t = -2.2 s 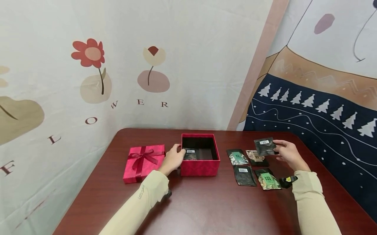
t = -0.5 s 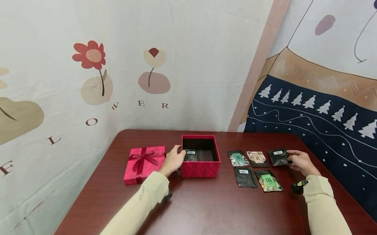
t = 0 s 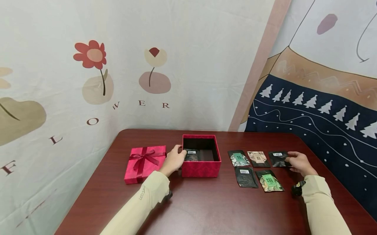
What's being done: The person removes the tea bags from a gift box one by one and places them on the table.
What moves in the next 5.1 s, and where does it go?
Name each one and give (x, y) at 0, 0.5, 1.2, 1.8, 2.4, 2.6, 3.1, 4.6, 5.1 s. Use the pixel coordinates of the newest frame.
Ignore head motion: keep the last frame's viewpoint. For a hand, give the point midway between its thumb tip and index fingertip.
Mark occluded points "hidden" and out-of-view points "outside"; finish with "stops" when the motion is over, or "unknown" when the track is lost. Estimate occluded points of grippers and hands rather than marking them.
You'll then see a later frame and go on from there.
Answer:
right hand: (284, 156) (284, 156) (281, 147) (248, 133) (216, 132) (206, 135) (190, 139) (188, 146) (189, 146)

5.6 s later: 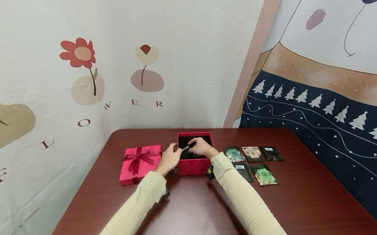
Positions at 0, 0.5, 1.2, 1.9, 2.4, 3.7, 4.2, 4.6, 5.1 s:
black tea bag with white barcode label: (188, 152) (189, 150) (190, 148) (204, 144) (228, 142) (280, 162) (284, 167) (286, 172) (286, 173)
right hand: (183, 148) (184, 146) (187, 140) (208, 137) (233, 137) (286, 158) (290, 162) (292, 167) (295, 168)

